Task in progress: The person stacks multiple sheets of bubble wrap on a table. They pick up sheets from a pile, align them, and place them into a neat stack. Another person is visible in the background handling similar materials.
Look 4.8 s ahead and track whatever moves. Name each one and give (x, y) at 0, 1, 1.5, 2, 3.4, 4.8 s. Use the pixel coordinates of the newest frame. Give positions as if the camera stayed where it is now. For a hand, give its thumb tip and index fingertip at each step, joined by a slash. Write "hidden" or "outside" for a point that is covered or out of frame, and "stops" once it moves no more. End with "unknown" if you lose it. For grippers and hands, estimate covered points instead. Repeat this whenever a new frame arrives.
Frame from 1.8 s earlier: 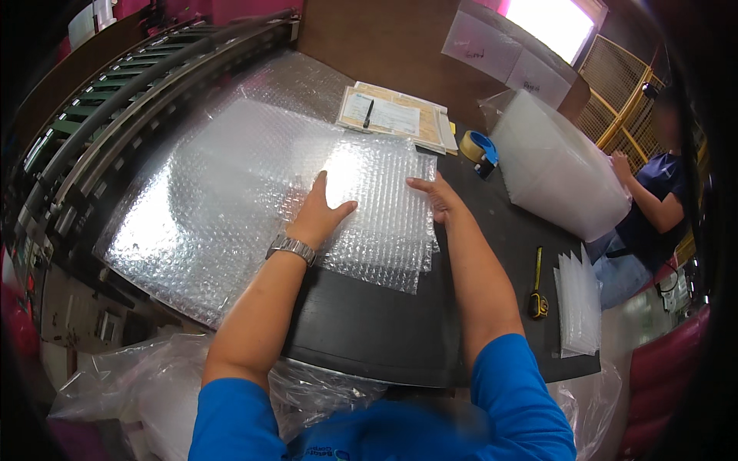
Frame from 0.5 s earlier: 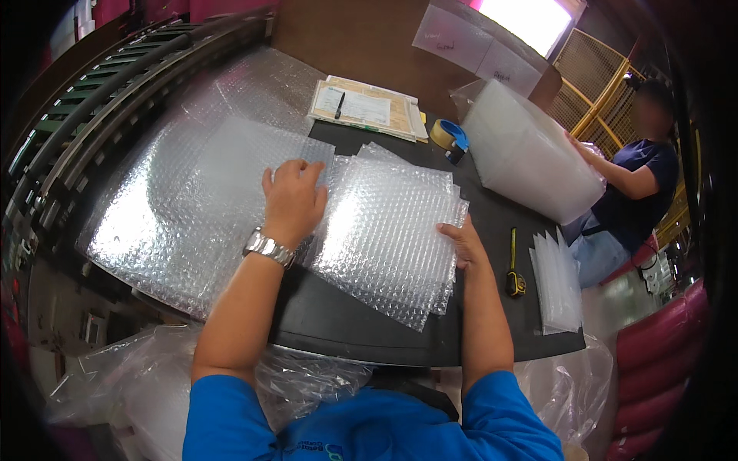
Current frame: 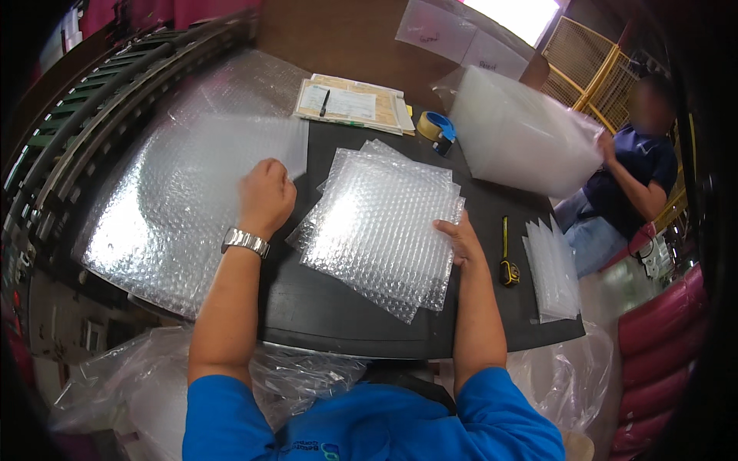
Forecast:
stack of bubble wrap sheets: (378, 230) (374, 198) (387, 231) (399, 254) (426, 247) (399, 231)
left hand: (291, 185)/(288, 178) (304, 178)/(293, 148) (288, 253)/(286, 178) (337, 301)/(323, 250) (364, 286)/(346, 235) (342, 298)/(313, 244)
right hand: (436, 223)/(447, 203) (436, 230)/(471, 176) (443, 264)/(456, 218) (462, 291)/(466, 242) (520, 253)/(502, 204) (473, 289)/(459, 220)

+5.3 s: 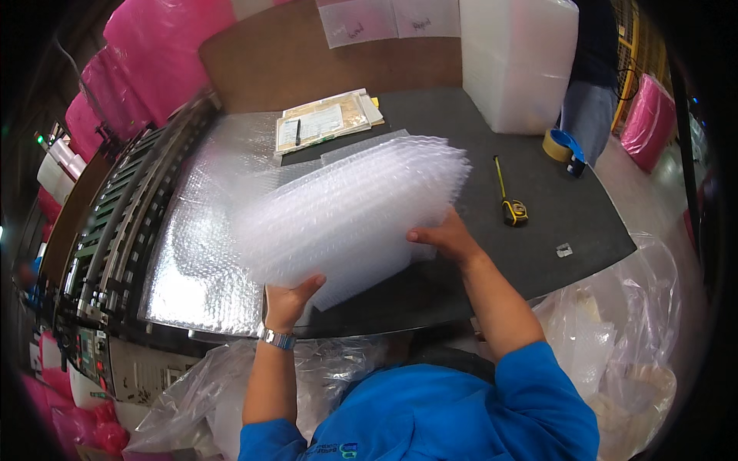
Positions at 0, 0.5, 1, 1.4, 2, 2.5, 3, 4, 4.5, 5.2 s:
stack of bubble wrap sheets: (346, 219) (238, 183) (234, 190) (243, 195) (263, 203) (273, 211) (311, 195) (272, 173) (276, 174) (448, 197)
left hand: (322, 275)/(306, 257) (246, 250)/(196, 249) (231, 260)/(187, 254) (233, 262)/(193, 257) (264, 275)/(204, 272) (279, 279)/(234, 257) (282, 234)/(273, 227) (233, 213)/(255, 201) (244, 218)/(259, 210) (379, 287)/(374, 244)
right hand: (409, 239)/(405, 199) (402, 226)/(407, 194) (403, 233)/(403, 207) (398, 222)/(395, 202) (370, 128)/(357, 115) (333, 174)/(327, 169) (194, 25)/(186, 4) (332, 345)/(305, 314) (399, 297)/(396, 263) (510, 248)/(494, 223)

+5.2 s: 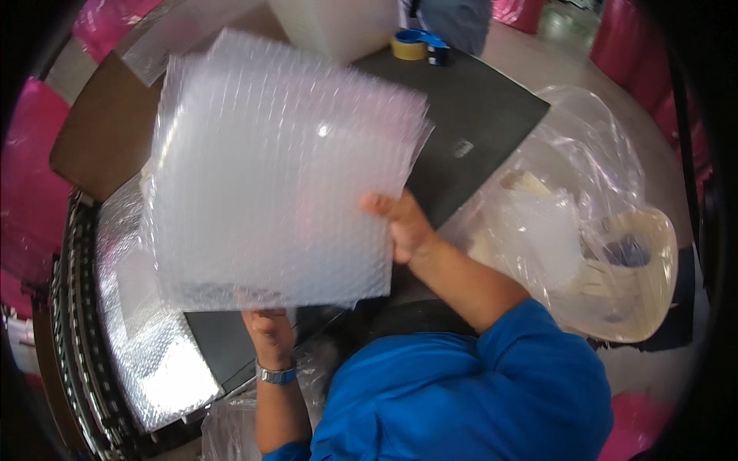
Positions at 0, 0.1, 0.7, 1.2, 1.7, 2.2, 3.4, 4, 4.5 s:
stack of bubble wrap sheets: (283, 179) (327, 136) (551, 229) (549, 217) hidden hidden hidden hidden hidden
stack of bubble wrap sheets: (216, 194) (216, 194) (216, 194) (216, 194) (216, 194) (211, 208) (226, 250) (237, 248) (202, 233)
left hand: (259, 314)/(244, 267) (272, 298)/(249, 259) (294, 291)/(275, 268) (291, 295)/(274, 271) (230, 281)/(208, 257) (203, 265)/(179, 264) (211, 258)/(200, 254) (188, 266)/(183, 254) (184, 283)/(156, 260)
right hand: (370, 199)/(349, 174) (440, 155)/(418, 132) (561, 253)/(552, 270) (584, 238)/(592, 262) (341, 162)/(337, 141) (258, 117)/(289, 97) (235, 209)/(233, 186) (254, 203)/(257, 177) (242, 207)/(232, 145)

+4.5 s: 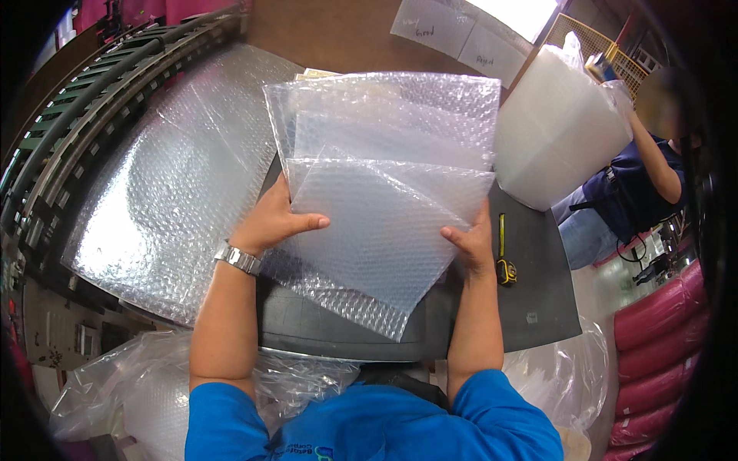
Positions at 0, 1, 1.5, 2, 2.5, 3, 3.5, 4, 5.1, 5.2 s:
stack of bubble wrap sheets: (381, 202) (382, 195) (381, 199) (422, 167) (406, 213) (406, 206) (408, 206) (406, 203) (413, 201) (410, 213)
left hand: (329, 217)/(314, 164) (318, 217)/(302, 176) (317, 203)/(304, 172) (309, 202)/(235, 143) (368, 241)/(347, 177) (366, 231)/(349, 188) (366, 231)/(350, 188) (369, 231)/(353, 187) (360, 228)/(342, 180) (359, 238)/(345, 192)
right hand: (441, 231)/(467, 184) (454, 234)/(478, 179) (441, 236)/(481, 182) (477, 210)/(493, 152) (423, 215)/(414, 116) (416, 132)/(416, 126) (400, 123)/(410, 122) (423, 116)/(422, 113) (536, 214)/(515, 159) (494, 235)/(475, 190)

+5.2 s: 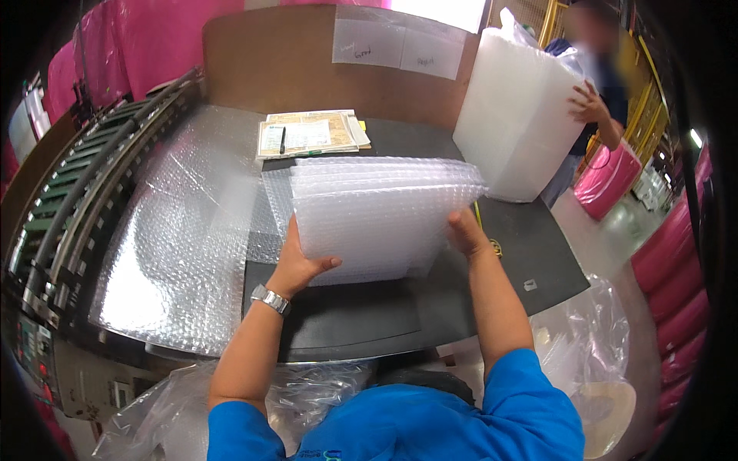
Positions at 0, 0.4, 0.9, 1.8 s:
stack of bubble wrap sheets: (378, 219) (375, 217) (367, 220) (388, 244)
left hand: (338, 251)/(318, 215) (336, 263)/(325, 250) (330, 278)/(303, 251) (334, 290)/(334, 277)
right hand: (455, 217)/(435, 183) (471, 189)/(438, 168) (491, 176)/(480, 162) (453, 195)/(450, 190)

